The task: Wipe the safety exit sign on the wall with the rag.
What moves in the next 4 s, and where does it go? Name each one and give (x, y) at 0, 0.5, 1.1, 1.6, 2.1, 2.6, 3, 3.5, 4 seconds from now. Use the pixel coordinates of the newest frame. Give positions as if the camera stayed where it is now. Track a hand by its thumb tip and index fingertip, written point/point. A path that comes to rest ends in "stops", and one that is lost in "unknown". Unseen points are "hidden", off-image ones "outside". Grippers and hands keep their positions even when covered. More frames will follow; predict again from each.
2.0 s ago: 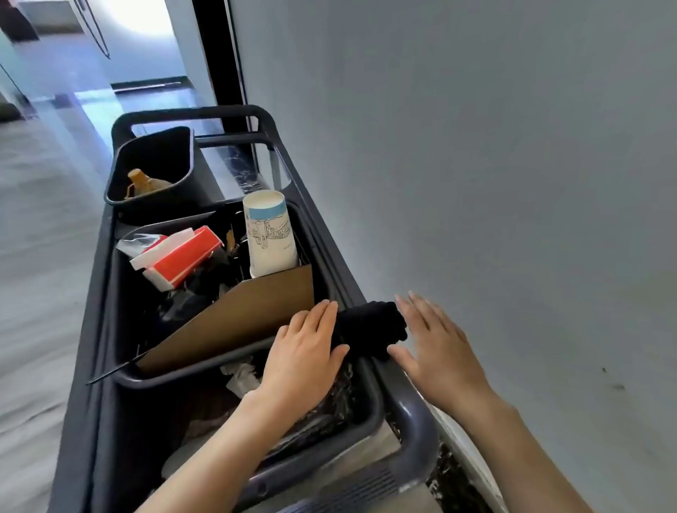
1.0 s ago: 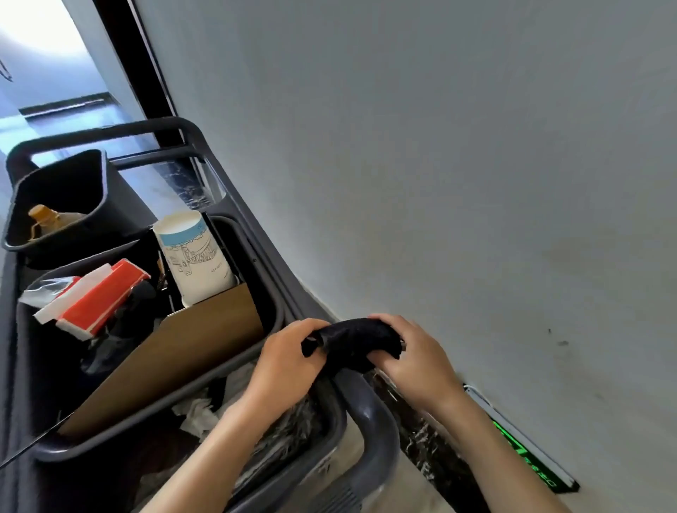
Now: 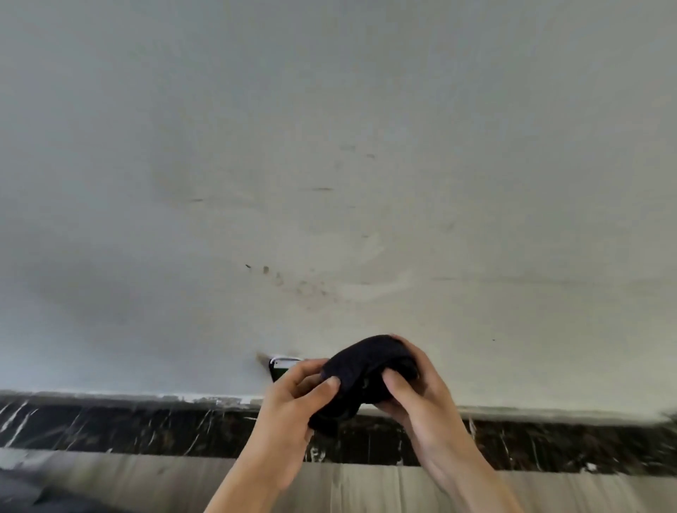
black rag: (366, 372) (346, 408) (346, 398) (353, 405) (346, 403) (313, 370) (283, 364) (302, 365) (359, 365)
left hand: (336, 390)/(341, 371) (332, 416)/(334, 406) (320, 391)/(326, 389) (301, 335)/(299, 316) (300, 308)/(305, 294) stops
right hand: (380, 376)/(382, 344) (349, 414)/(351, 392) (354, 398)/(356, 382) (359, 402)/(356, 384) (342, 405)/(352, 386) (311, 379)/(314, 361) (277, 388)/(266, 363) (298, 386)/(290, 363) (348, 386)/(346, 362)

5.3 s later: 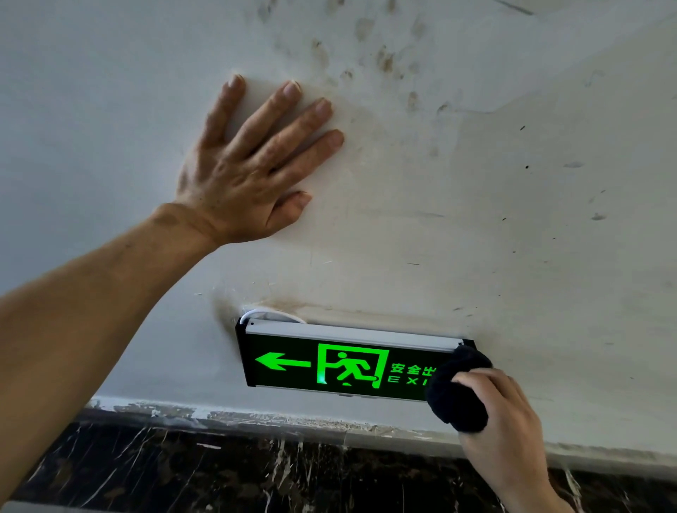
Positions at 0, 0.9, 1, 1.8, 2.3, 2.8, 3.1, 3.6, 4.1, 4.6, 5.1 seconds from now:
black rag: (458, 389) (481, 360) (487, 367) (465, 398) (436, 458) (403, 425) (353, 425) (311, 427) (244, 427) (305, 445) (453, 397)
right hand: (456, 420)/(451, 388) (457, 356)/(479, 336) (476, 356)/(496, 344) (452, 390)/(472, 368) (432, 432)/(441, 427) (411, 408)/(404, 393) (364, 409)/(360, 396) (316, 410)/(317, 397) (252, 412)/(252, 397) (315, 439)/(318, 410) (478, 396)/(493, 377)

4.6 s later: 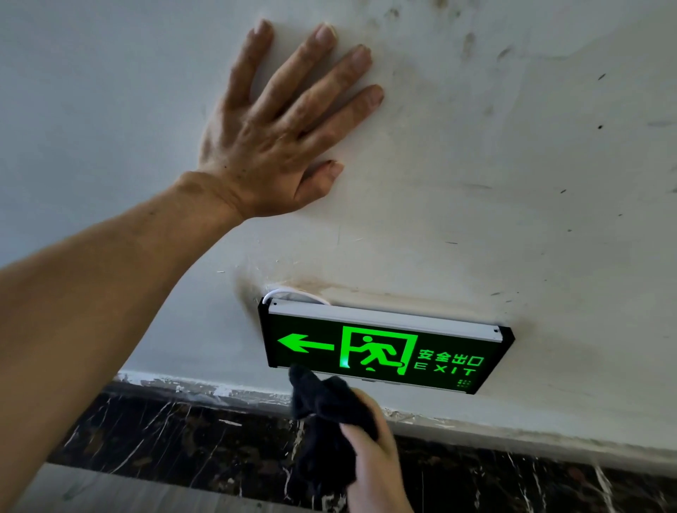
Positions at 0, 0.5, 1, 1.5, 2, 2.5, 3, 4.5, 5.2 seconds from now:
black rag: (328, 428) (486, 387) (452, 365) (308, 338) (276, 352) (311, 375) (398, 391) (474, 386) (459, 370)
left hand: (339, 146)/(369, 64) (338, 146)/(365, 66) (339, 148)/(368, 67) (340, 147)/(367, 67) (341, 146)/(364, 67) (340, 146)/(364, 69) (338, 146)/(365, 64) (334, 146)/(362, 65) (379, 256)/(384, 192)
right hand: (338, 423)/(341, 394) (515, 388)/(532, 368) (442, 353)/(473, 344) (297, 339)/(315, 323) (268, 352)/(284, 340) (310, 369)/(327, 359) (406, 380)/(427, 371) (490, 371)/(510, 354) (460, 353)/(490, 321)

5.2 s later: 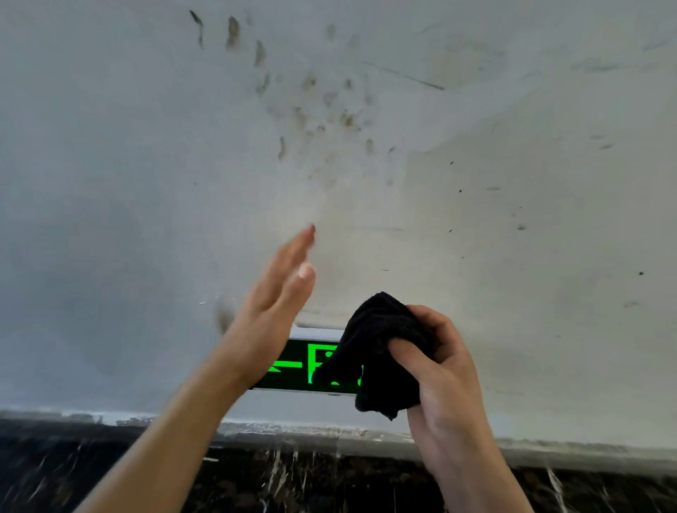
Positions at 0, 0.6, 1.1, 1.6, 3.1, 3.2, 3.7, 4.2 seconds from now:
black rag: (378, 353) (338, 379) (255, 337) (230, 311) (243, 421) (252, 432) (301, 422) (358, 423)
left hand: (317, 277)/(324, 236) (324, 361)/(333, 334) (241, 329)/(242, 315) (231, 337)/(214, 308) (245, 420)/(248, 409) (253, 436)/(257, 415) (308, 416)/(306, 392) (364, 399)/(377, 370)
right hand: (380, 343)/(394, 317) (355, 347)/(348, 314) (345, 237)/(346, 187) (341, 230)/(345, 184) (342, 228)/(346, 182) (343, 229)/(347, 182) (356, 268)/(364, 218) (413, 354)/(398, 305)

